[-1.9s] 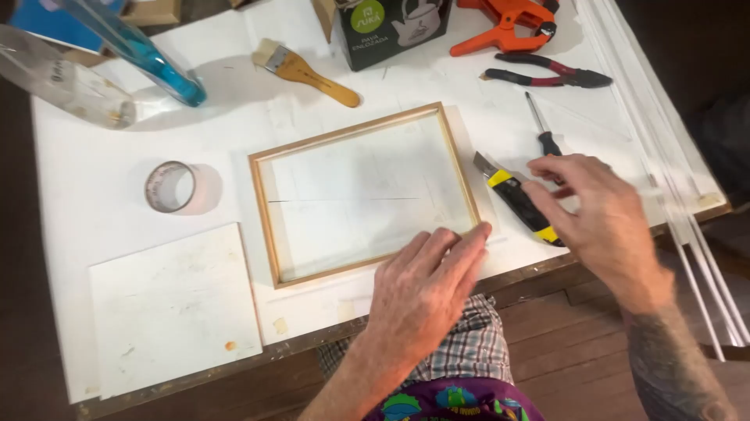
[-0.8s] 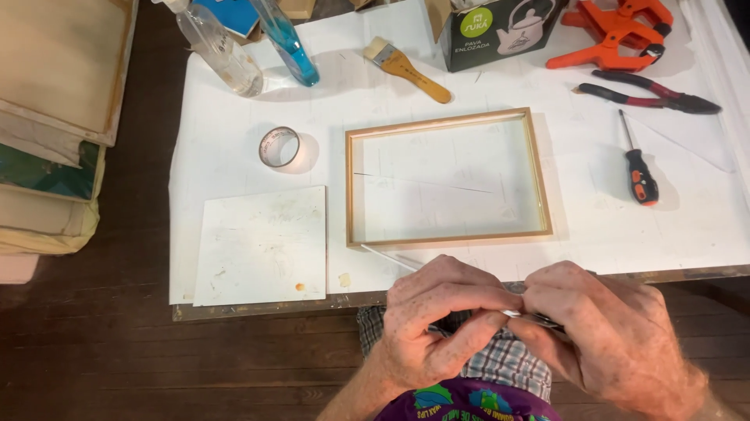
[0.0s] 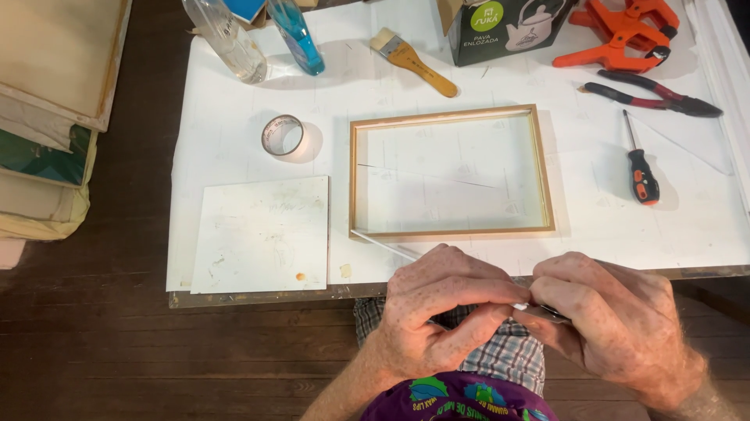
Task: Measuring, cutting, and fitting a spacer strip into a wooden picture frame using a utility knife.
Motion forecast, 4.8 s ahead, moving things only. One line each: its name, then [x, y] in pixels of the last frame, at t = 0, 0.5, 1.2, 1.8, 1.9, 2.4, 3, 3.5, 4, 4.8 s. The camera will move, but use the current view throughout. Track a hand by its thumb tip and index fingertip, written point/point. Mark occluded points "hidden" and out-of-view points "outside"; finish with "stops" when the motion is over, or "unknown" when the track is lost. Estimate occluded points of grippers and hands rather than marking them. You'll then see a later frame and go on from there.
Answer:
yellow and black utility knife: [554, 313] [547, 301] [578, 300] [583, 298] [583, 298] [581, 299] [574, 296] [570, 290] [567, 291] [561, 314]
thin white spacer strip: [415, 257] [409, 249] [412, 242] [411, 251] [410, 252] [408, 263] [406, 274] [408, 278] [413, 278] [429, 261]
left hand: [505, 299]/[519, 294] [505, 299]/[518, 297] [514, 307]/[540, 302] [526, 314]/[548, 305] [529, 314]/[550, 305] [532, 315]/[553, 313] [541, 317]/[555, 311] [553, 316]/[562, 306] [556, 311]/[563, 304] [514, 259]/[519, 250]
right hand: [524, 319]/[540, 285] [521, 326]/[539, 289] [536, 296]/[543, 291] [535, 318]/[547, 294] [535, 318]/[547, 294] [543, 311]/[548, 297] [542, 313]/[548, 297] [550, 333]/[544, 290] [536, 298]/[541, 291] [545, 311]/[554, 278]

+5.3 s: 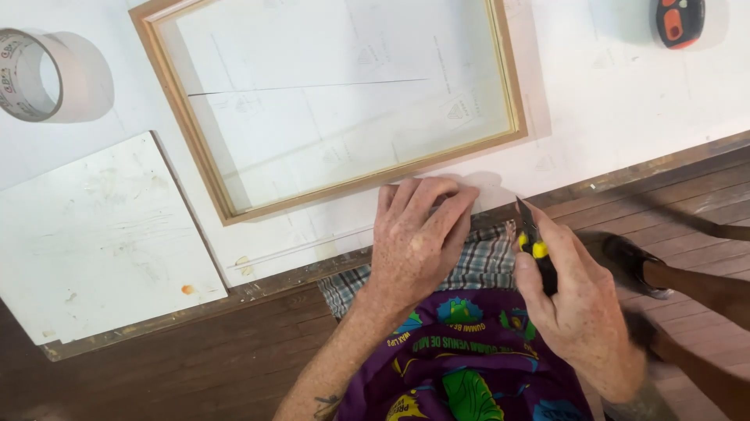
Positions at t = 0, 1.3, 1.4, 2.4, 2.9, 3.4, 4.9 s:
yellow and black utility knife: [539, 257] outside outside outside [597, 418] [562, 257] [501, 245]
thin white spacer strip: [352, 234] outside outside outside outside [351, 265] [354, 237]
left hand: [466, 199]/[473, 189] outside outside outside outside [481, 247]/[493, 224] [448, 207]/[468, 195]
right hand: [521, 257]/[528, 208] outside/[549, 383] outside/[540, 378] outside/[535, 366] outside/[535, 354] [551, 264]/[557, 235] [507, 261]/[501, 221]

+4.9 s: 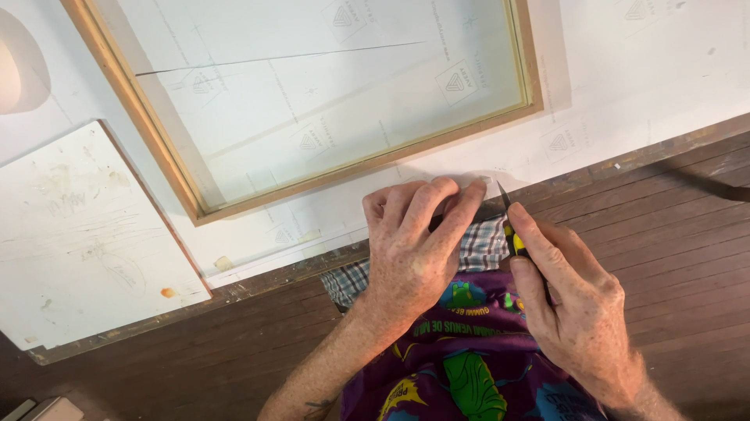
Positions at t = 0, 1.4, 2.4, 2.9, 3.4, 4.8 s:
yellow and black utility knife: [516, 240] [505, 234] [503, 229] [501, 219] [515, 238] [528, 318]
thin white spacer strip: [347, 237] [350, 229] [343, 230] [344, 231] [346, 233] [295, 393]
left hand: [454, 198]/[478, 185] [479, 192]/[484, 190] [471, 189]/[479, 187] [471, 190]/[482, 190] [481, 193]/[484, 192] [207, 367]/[202, 295]
right hand: [522, 256]/[516, 214] [511, 262]/[504, 210] [511, 274]/[500, 209] [507, 264]/[501, 206] [521, 260]/[514, 199] [461, 334]/[496, 307]

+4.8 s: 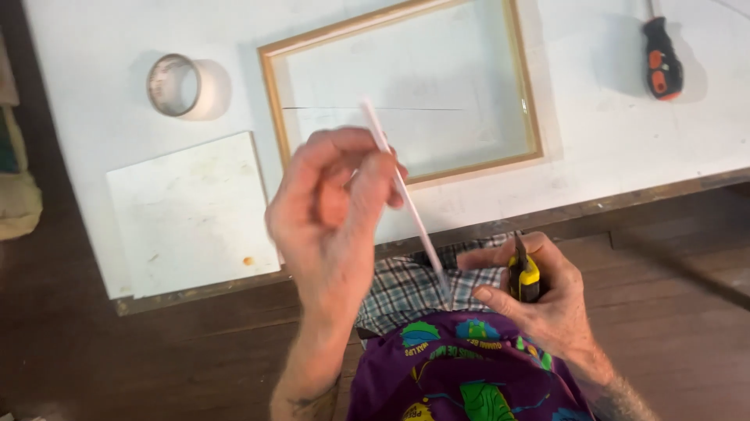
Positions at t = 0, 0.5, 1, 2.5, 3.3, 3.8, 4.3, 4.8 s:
yellow and black utility knife: [524, 278] [520, 299] [502, 300] [565, 353] [572, 350] [566, 341] [565, 296] [547, 254]
thin white spacer strip: [408, 199] [346, 235] [302, 284] [363, 367] [367, 379] [369, 339] [394, 287] [378, 225]
left hand: [387, 166]/[380, 152] [236, 181]/[234, 175] [434, 329]/[442, 319] outside/[530, 401] outside/[562, 408] [533, 369]/[549, 349] [539, 306]/[550, 291] [485, 217]/[486, 207]
right hand: [476, 290]/[502, 270] [479, 307]/[488, 294] [457, 318]/[469, 310] [513, 392]/[526, 351] outside/[528, 349] [539, 344]/[520, 305] [553, 309]/[523, 267] [534, 259]/[536, 226]

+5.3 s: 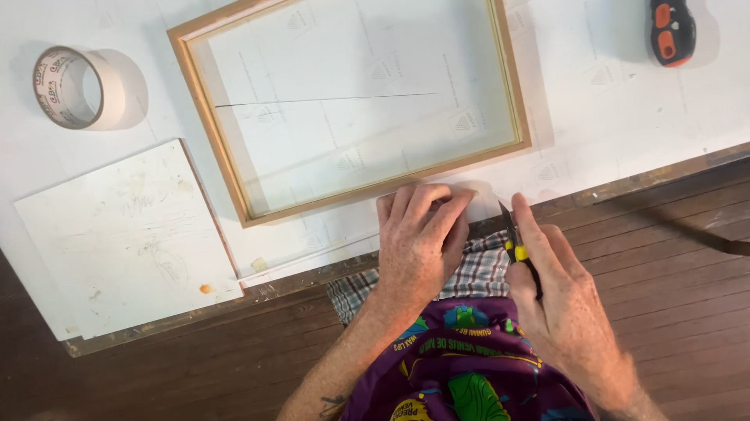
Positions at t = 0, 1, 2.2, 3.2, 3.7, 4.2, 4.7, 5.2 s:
yellow and black utility knife: [519, 254] [500, 247] [505, 237] [498, 247] [494, 241] [501, 238] stops
right hand: [523, 266]/[518, 199] [502, 255]/[492, 216] [501, 267]/[486, 215] [503, 266]/[494, 216] [492, 267]/[486, 212] [490, 270]/[483, 213] [497, 264]/[487, 211] [490, 269]/[483, 213]

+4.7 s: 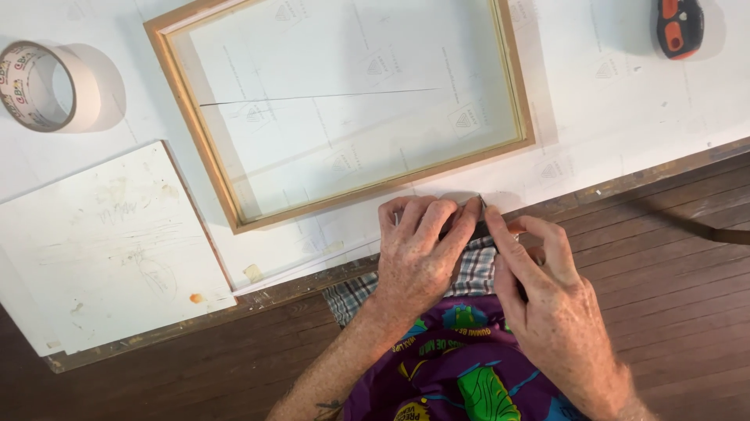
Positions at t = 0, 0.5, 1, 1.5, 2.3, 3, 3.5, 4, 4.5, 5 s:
yellow and black utility knife: [504, 246] [506, 243] [501, 240] [502, 240] [514, 242] [500, 241] [505, 237] [542, 241] [578, 261] [614, 313]
thin white spacer strip: [357, 253] [357, 252] [358, 251] [360, 250] [359, 252] [357, 250] [354, 249] [355, 249] [374, 277] [367, 332]
left hand: [471, 209]/[475, 200] [470, 206]/[474, 200] [471, 206]/[475, 201] [470, 206]/[477, 198] [468, 206]/[475, 200] [469, 205]/[473, 199] [462, 208]/[470, 203] [466, 209]/[471, 202] [485, 257]/[498, 248] [523, 307]/[521, 300]
right hand: [501, 265]/[490, 211] [493, 271]/[485, 213] [499, 264]/[490, 209] [500, 267]/[493, 208] [521, 262]/[512, 209] [506, 258]/[495, 207] [492, 268]/[489, 209] [521, 245]/[542, 184] [516, 257]/[580, 207] [526, 287]/[547, 286]

